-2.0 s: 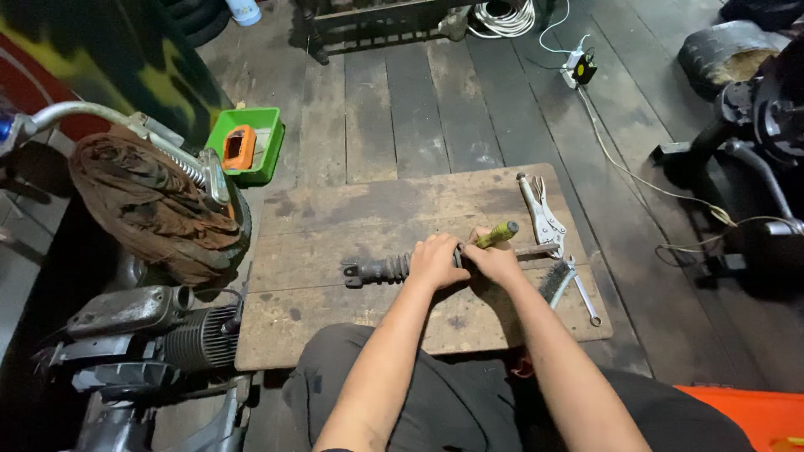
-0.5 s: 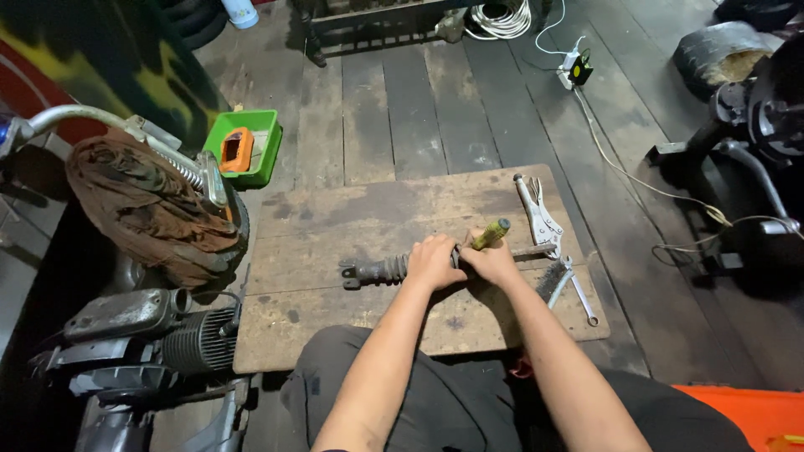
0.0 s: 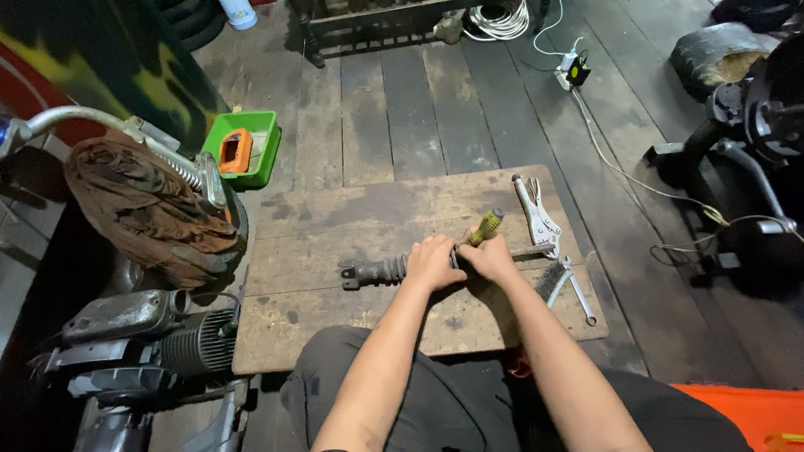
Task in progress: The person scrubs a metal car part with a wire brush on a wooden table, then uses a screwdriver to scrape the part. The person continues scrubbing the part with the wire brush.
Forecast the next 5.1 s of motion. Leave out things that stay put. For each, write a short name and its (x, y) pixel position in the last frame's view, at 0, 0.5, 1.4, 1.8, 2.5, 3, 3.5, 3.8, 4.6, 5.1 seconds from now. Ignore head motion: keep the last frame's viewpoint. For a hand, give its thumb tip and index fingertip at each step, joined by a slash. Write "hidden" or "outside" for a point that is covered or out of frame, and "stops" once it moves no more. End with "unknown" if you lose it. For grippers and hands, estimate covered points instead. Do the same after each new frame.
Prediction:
yellow-green handled screwdriver: (481, 234) (478, 226) (470, 266) (464, 272) (466, 266) (466, 272) (468, 278) (469, 282) (474, 273) (477, 266)
right hand: (463, 251)/(465, 248) (455, 249)/(459, 246) (463, 265)/(464, 263) (459, 267)/(461, 261) (457, 272)/(461, 264) (458, 271)/(462, 262) (460, 270)/(465, 269) (457, 274)/(464, 270) (460, 272)/(464, 268) (461, 261)/(463, 255)

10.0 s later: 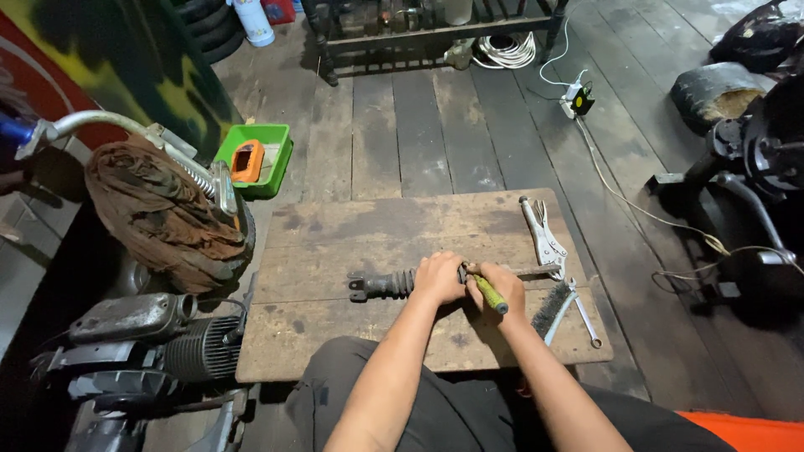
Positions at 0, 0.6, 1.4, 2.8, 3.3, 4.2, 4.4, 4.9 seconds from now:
yellow-green handled screwdriver: (486, 290) (474, 282) (478, 283) (534, 300) stops
wire brush with gray handle: (555, 313) (555, 313) (555, 313) (556, 318) (543, 292) (467, 261) (474, 274) (477, 287)
left hand: (467, 282)/(463, 267) (463, 279)/(463, 268) (466, 283)/(463, 266) (482, 293)/(464, 261) (474, 299)/(454, 259) stops
right hand: (472, 279)/(474, 274) (465, 276)/(472, 275) (466, 282)/(472, 277) (528, 338)/(553, 344) (519, 321)/(525, 315) (476, 298)/(478, 264) (486, 314)/(487, 274) (484, 329)/(492, 289)

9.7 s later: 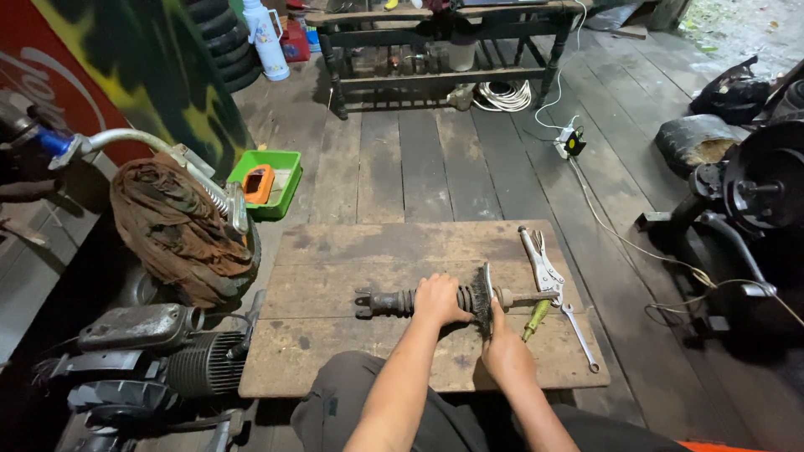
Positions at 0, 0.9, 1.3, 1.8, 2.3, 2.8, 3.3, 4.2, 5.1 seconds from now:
metal shock absorber with coil spring: (461, 299) (458, 287) (459, 289) (458, 282) (458, 286) (462, 304) stops
wire brush with gray handle: (485, 298) (480, 265) (482, 268) (475, 249) (485, 268) (493, 311) (485, 283) (500, 316) (497, 316)
left hand: (474, 320)/(452, 290) (467, 306)/(450, 273) (469, 310)/(451, 273) (468, 304)/(449, 267) (467, 303)/(451, 268) (473, 329)/(456, 288) (475, 325)/(456, 291) stops
right hand: (493, 342)/(498, 298) (480, 303)/(490, 269) (476, 310)/(491, 273) (474, 290)/(481, 253) (489, 306)/(492, 273) (500, 362)/(504, 314) (496, 326)/(494, 289) (509, 364)/(510, 322) (503, 367)/(506, 323)

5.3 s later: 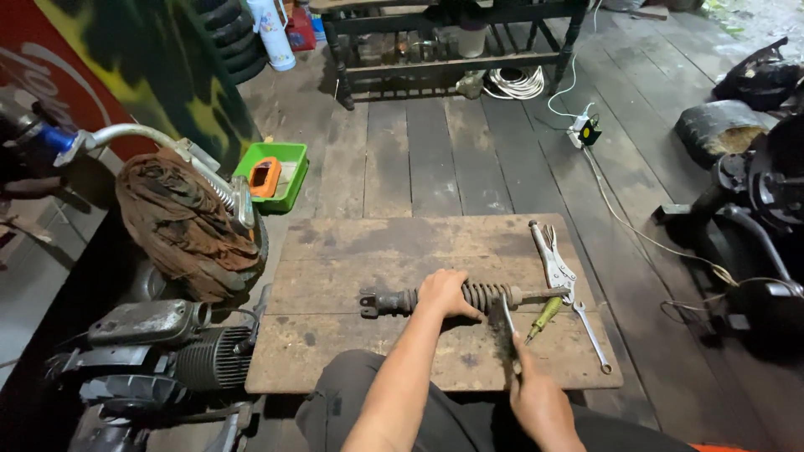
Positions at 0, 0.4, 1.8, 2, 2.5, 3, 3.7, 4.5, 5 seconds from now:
wire brush with gray handle: (507, 325) (493, 274) (495, 278) (497, 295) (501, 309) (496, 288) (495, 278) (496, 281) (515, 271)
right hand: (513, 374)/(518, 331) (495, 309)/(503, 279) (496, 318)/(504, 285) (498, 338)/(507, 305) (503, 350)/(511, 314) (501, 326)/(506, 293) (502, 318)/(504, 286) (500, 323)/(501, 290) (514, 314)/(520, 281)

